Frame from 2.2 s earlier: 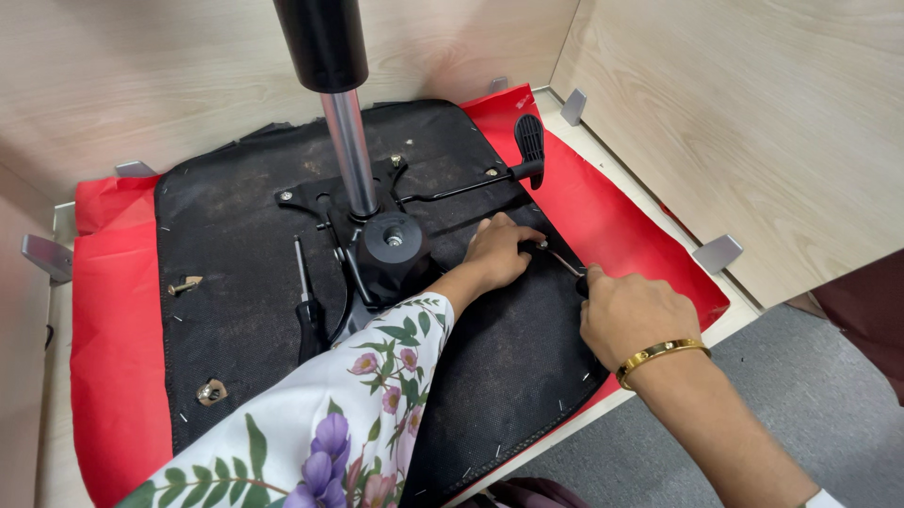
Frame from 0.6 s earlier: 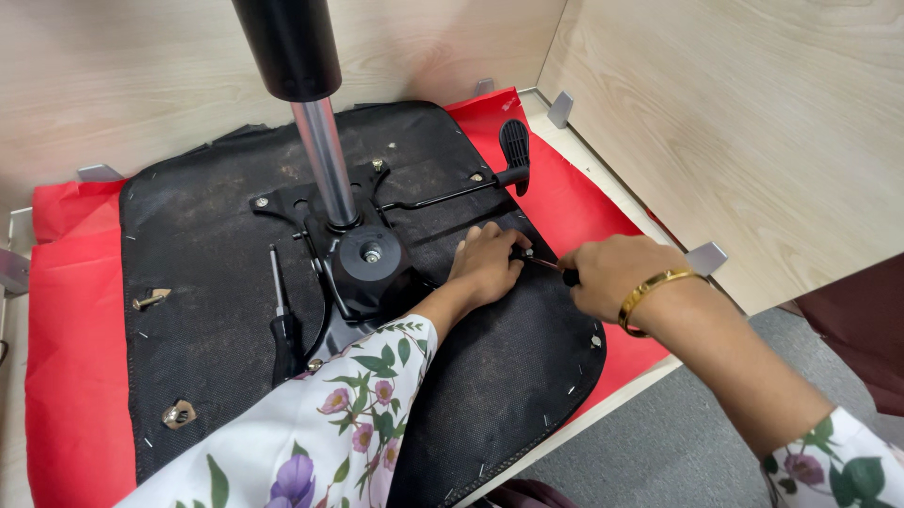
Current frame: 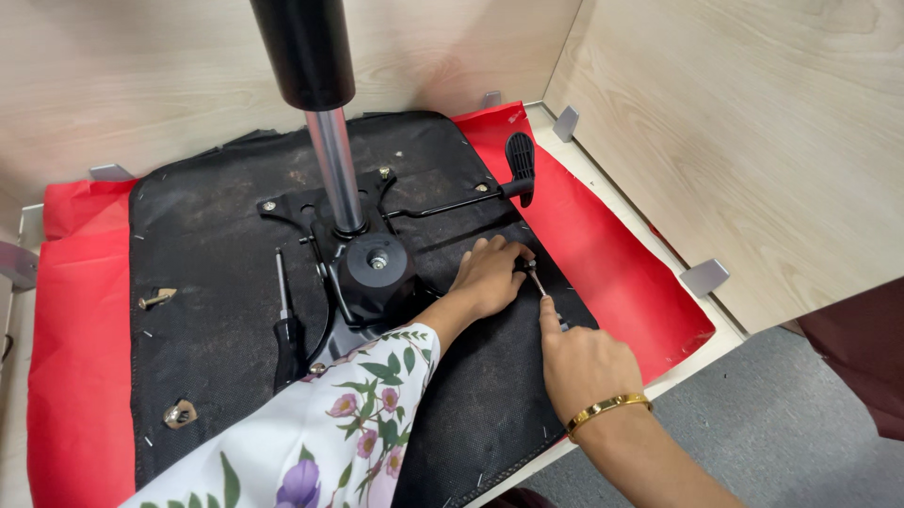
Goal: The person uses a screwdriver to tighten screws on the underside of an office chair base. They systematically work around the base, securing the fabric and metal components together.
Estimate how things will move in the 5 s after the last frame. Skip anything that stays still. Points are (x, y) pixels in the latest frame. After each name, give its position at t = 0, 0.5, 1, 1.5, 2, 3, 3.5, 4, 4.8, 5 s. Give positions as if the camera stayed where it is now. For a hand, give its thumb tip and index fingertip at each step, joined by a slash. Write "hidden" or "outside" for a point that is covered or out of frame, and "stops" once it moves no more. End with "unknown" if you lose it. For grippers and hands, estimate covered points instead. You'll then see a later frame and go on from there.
black-handled flathead screwdriver: (554, 313) (576, 311) (564, 307) (553, 319) (503, 345) (505, 302) (499, 295) (505, 283) (507, 276) (508, 274)
left hand: (522, 275)/(529, 257) (528, 278)/(533, 258) (528, 280)/(532, 259) (529, 281)/(535, 260) (502, 273)/(515, 246) (503, 347)/(492, 310) (487, 332)/(486, 304) (506, 311)/(503, 304) (508, 289)/(504, 284) (508, 272)/(506, 268)
right hand: (568, 345)/(549, 300) (567, 325)/(557, 291) (560, 329)/(552, 293) (542, 342)/(546, 299) (512, 292)/(521, 284) (552, 287)/(559, 265) (548, 298)/(555, 277) (546, 300)/(550, 279) stops

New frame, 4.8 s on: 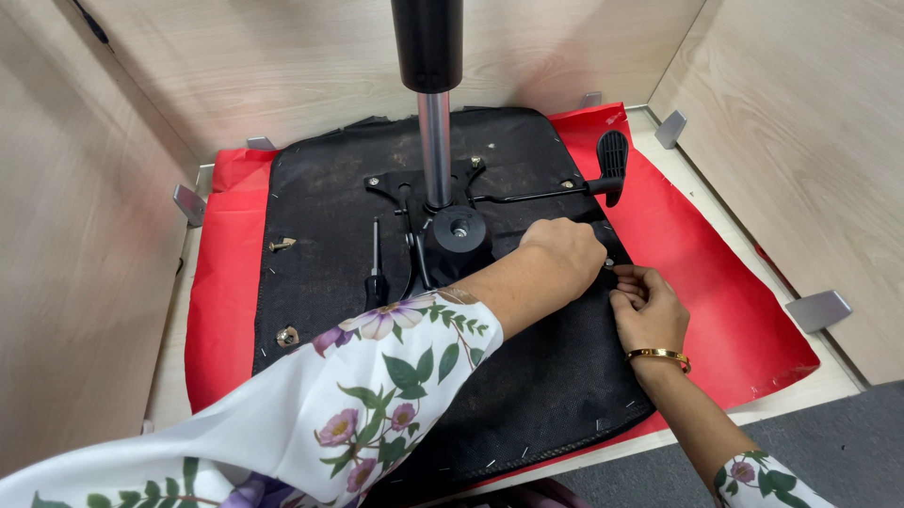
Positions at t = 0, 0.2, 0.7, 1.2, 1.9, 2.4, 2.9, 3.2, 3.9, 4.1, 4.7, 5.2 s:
black-handled flathead screwdriver: (579, 261) (580, 260) (582, 256) (591, 288) (604, 332) (634, 324) (679, 287) (695, 256) (678, 237) (668, 221) (657, 203) (671, 215)
left hand: (578, 272)/(575, 268) (581, 257)/(579, 253) (580, 262)/(573, 257) (599, 272)/(595, 258) (624, 333)/(594, 297) (638, 324)/(587, 274) (573, 321)/(569, 294) stops
right hand: (617, 292)/(623, 272) (617, 291)/(622, 272) (618, 288)/(624, 270) (612, 279)/(607, 281) (608, 282)/(589, 296) (630, 287)/(604, 313) (678, 309)/(697, 277) (718, 275)/(725, 253) (702, 252)/(698, 231) (713, 228)/(680, 207) (685, 203)/(660, 193) (685, 198)/(689, 205)

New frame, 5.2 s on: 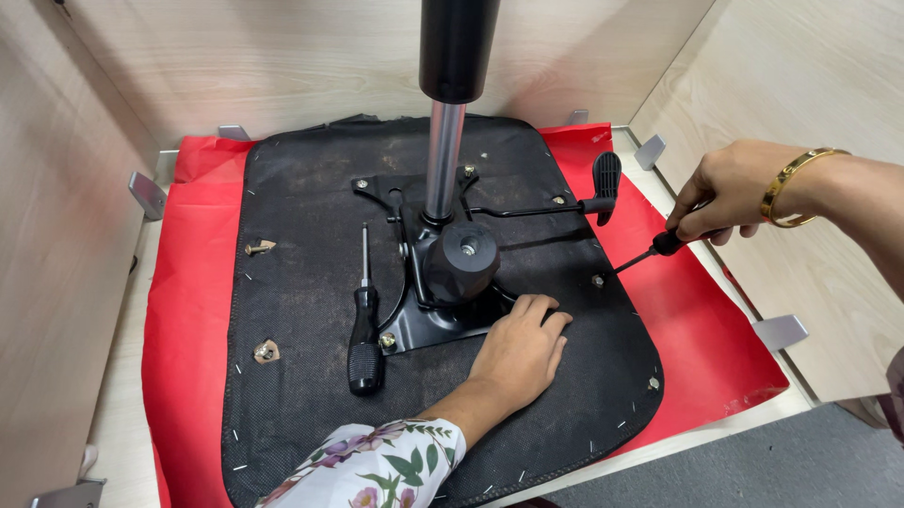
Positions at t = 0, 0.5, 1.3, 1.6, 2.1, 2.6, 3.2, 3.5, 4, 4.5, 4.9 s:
black-handled flathead screwdriver: (667, 243) (658, 236) (656, 230) (646, 225) (647, 231) (652, 235) (650, 235) (656, 233) (654, 229) (657, 235) (653, 241)
right hand: (684, 229)/(684, 235) (680, 243)/(663, 227) (670, 233)/(686, 221) (651, 221)/(669, 208) (647, 231)/(675, 212) (652, 236)/(688, 219) (652, 237)/(660, 211) (667, 233)/(669, 215) (661, 217)/(669, 212) (659, 226)/(669, 227) (673, 247)/(674, 228)

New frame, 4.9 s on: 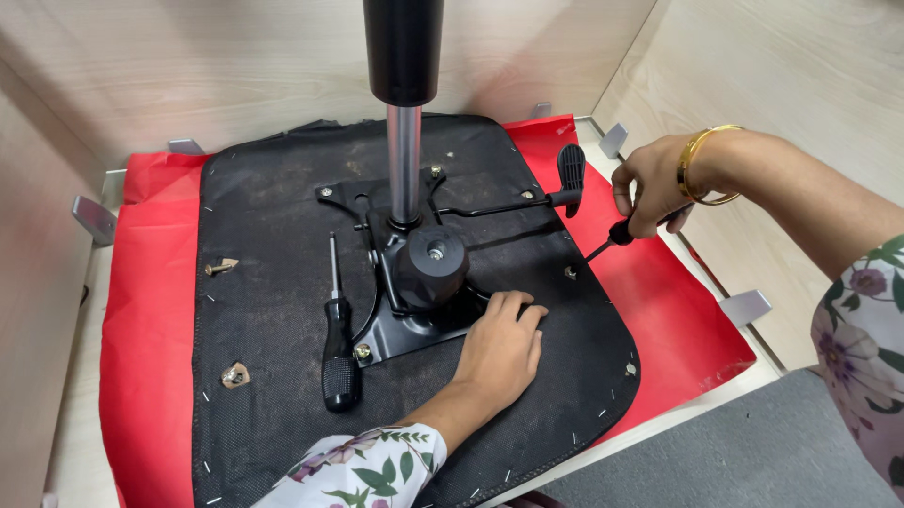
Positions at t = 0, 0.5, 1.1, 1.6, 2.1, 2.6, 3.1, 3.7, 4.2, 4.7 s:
black-handled flathead screwdriver: (621, 233) (612, 223) (617, 210) (626, 206) (628, 210) (631, 212) (622, 205) (602, 219) (634, 211) (622, 211)
left hand: (540, 334)/(543, 306) (628, 236)/(606, 194) (635, 235)/(619, 211) (641, 222)/(625, 195) (644, 226)/(628, 196) (652, 227)/(638, 193) (634, 212)/(622, 187) (604, 259)/(580, 235) (581, 273)/(580, 266) (579, 273)/(578, 268)
right hand: (641, 238)/(641, 219) (626, 226)/(638, 199) (636, 195)/(630, 153) (636, 197)/(639, 156) (643, 199)/(645, 157) (645, 202)/(649, 159) (627, 180)/(655, 143) (596, 179)/(637, 164) (631, 198)/(656, 149) (621, 191)/(659, 152)

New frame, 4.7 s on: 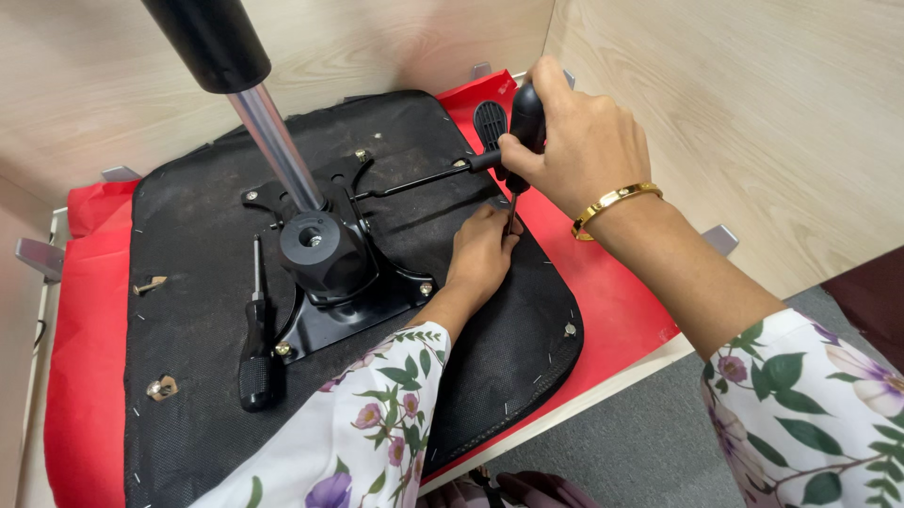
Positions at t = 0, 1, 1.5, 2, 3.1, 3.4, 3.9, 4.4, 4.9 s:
black-handled flathead screwdriver: (520, 164) (520, 152) (530, 160) (539, 163) (601, 276) (589, 297) (594, 288) (547, 259) (539, 252)
small metal screw: hidden (512, 230) (513, 244) (513, 244) (515, 241) (517, 249) (511, 245) hidden hidden
left hand: (515, 237)/(514, 232) (514, 242)/(516, 229) (509, 260)/(506, 204) (509, 262)/(506, 206) (509, 244)/(521, 231) (512, 247)/(521, 237) (509, 243)/(514, 235) stops
right hand: (514, 142)/(544, 91) (509, 112)/(521, 57) (506, 122)/(546, 70) (537, 118)/(547, 81) (630, 275)/(666, 279) (596, 319)/(615, 297) (626, 290)/(618, 320) (556, 274)/(567, 264) (537, 281)/(557, 263)

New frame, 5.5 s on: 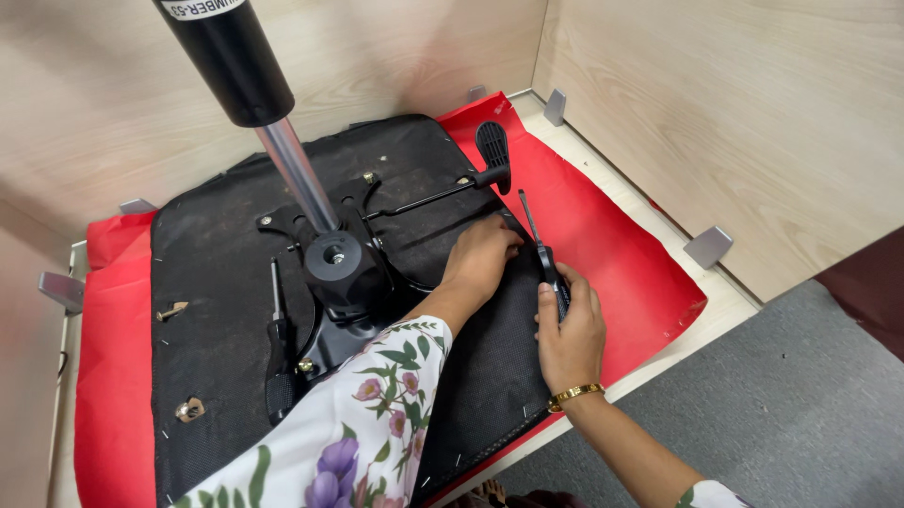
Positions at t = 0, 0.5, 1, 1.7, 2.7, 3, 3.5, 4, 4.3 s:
left hand: (509, 250)/(516, 241) (505, 255)/(520, 236) (516, 245)/(507, 238) (514, 262)/(509, 249) (520, 254)/(520, 238) (520, 251)/(515, 231) (524, 244)/(511, 235) (516, 247)/(503, 226) (509, 250)/(512, 232)
right hand: (543, 284)/(560, 268) (550, 283)/(564, 269) (554, 286)/(567, 271) (552, 290)/(570, 275) (544, 293)/(578, 261) (540, 292)/(576, 262) (539, 288)/(572, 259) stops

